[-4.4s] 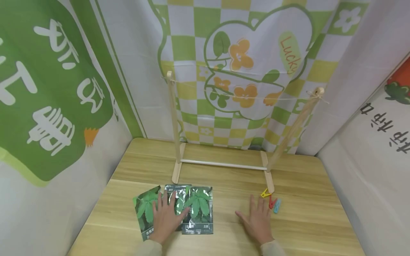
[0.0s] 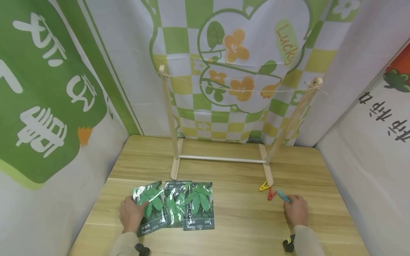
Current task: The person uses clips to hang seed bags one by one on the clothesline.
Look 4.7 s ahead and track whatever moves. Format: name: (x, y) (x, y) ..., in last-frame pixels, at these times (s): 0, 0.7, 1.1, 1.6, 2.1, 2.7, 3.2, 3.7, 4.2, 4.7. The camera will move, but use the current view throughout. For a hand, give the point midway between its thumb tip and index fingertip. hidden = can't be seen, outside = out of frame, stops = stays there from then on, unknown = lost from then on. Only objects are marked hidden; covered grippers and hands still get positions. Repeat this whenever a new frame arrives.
green seed bag: (151, 208) (149, 207) (148, 207) (148, 207) (148, 207) (149, 207) (149, 206) (148, 204) (147, 198) (150, 188)
blue clip: (283, 196) (282, 198) (279, 198) (280, 198) (280, 197) (279, 196) (281, 195) (280, 191) (281, 185) (280, 175)
left hand: (136, 198) (133, 197) (132, 197) (132, 197) (131, 196) (130, 196) (130, 195) (129, 193) (128, 188) (131, 180)
right hand: (279, 197) (275, 195) (275, 195) (274, 198) (271, 195) (267, 192) (270, 191) (270, 188) (271, 181) (270, 173)

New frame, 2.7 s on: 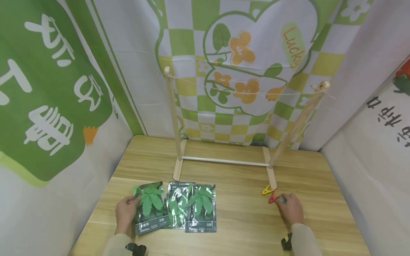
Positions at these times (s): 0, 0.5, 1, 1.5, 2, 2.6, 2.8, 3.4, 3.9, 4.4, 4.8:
green seed bag: (151, 208) (151, 207) (150, 204) (150, 198) (152, 189) (155, 178) (158, 173) (164, 164) (167, 154) (177, 144) (184, 136)
blue clip: (283, 200) (285, 199) (284, 195) (285, 189) (284, 179) (280, 170) (276, 168) (271, 147) (271, 132) (262, 116) (251, 105)
left hand: (133, 195) (133, 195) (132, 193) (131, 187) (134, 179) (137, 168) (140, 164) (146, 155) (149, 143) (159, 134) (166, 125)
right hand: (271, 196) (274, 195) (273, 192) (274, 185) (274, 176) (270, 167) (268, 163) (263, 144) (264, 130) (255, 114) (244, 104)

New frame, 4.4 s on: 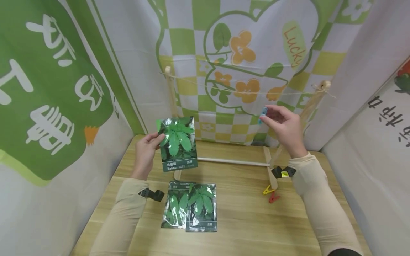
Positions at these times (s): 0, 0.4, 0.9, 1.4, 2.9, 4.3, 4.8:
green seed bag: (178, 144) (185, 136) (189, 126) (193, 121) (198, 115) stops
blue clip: (263, 115) (252, 104) (236, 91) (224, 82) (202, 88) (203, 91) (203, 91)
left hand: (160, 134) (166, 125) (170, 115) (175, 110) (180, 106) (175, 107) (176, 114)
right hand: (256, 114) (245, 104) (230, 90) (219, 80) (197, 83) (206, 89) (214, 104)

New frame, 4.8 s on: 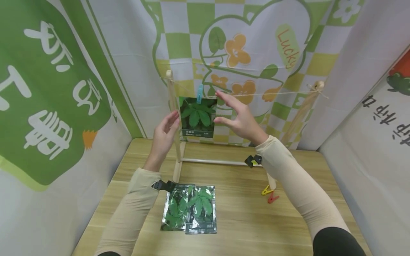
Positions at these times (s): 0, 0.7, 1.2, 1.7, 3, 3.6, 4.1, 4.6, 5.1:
left hand: (173, 116) (177, 132) (174, 146) (174, 159) (172, 178) (170, 187) (171, 192) stops
right hand: (210, 105) (221, 128) (229, 140) (237, 155) (251, 172) (254, 173) (260, 175) (268, 179) (269, 189)

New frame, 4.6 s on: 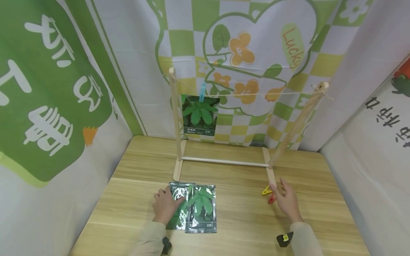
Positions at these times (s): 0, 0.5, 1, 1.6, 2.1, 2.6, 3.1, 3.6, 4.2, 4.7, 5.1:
green seed bag: (177, 206) (177, 206) (177, 206) (177, 206) (177, 206) (178, 207) (178, 206) (176, 206) (174, 205) (167, 202) (167, 197)
red clip: (272, 199) (272, 199) (273, 198) (274, 197) (279, 199) (279, 197) (279, 197) (280, 197) (279, 196) (281, 196) (283, 195)
left hand: (172, 191) (173, 192) (173, 192) (173, 193) (172, 192) (171, 192) (168, 191) (165, 190) (162, 189) (153, 187) (153, 183)
right hand: (269, 180) (270, 189) (268, 196) (266, 197) (273, 201) (271, 198) (271, 194) (271, 193) (268, 197) (270, 193) (270, 192)

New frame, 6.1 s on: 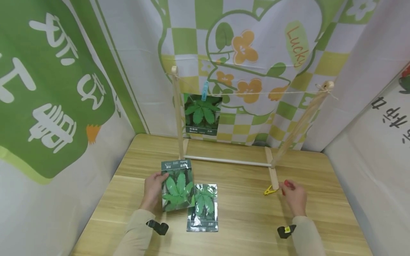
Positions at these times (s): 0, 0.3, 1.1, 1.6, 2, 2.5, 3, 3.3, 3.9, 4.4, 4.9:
green seed bag: (177, 185) (177, 183) (179, 178) (180, 173) (180, 167) (185, 162) (188, 150) (192, 146) (206, 140) (218, 135) (228, 130)
red clip: (289, 185) (289, 181) (288, 171) (287, 165) (284, 160) (282, 153) (279, 142) (277, 135) (275, 118) (269, 102) (260, 90)
left hand: (163, 172) (162, 170) (164, 165) (165, 159) (165, 156) (170, 151) (173, 140) (176, 135) (191, 130) (202, 124) (210, 119)
right hand: (276, 180) (276, 177) (275, 168) (274, 163) (271, 157) (271, 152) (268, 141) (268, 134) (268, 117) (263, 101) (255, 87)

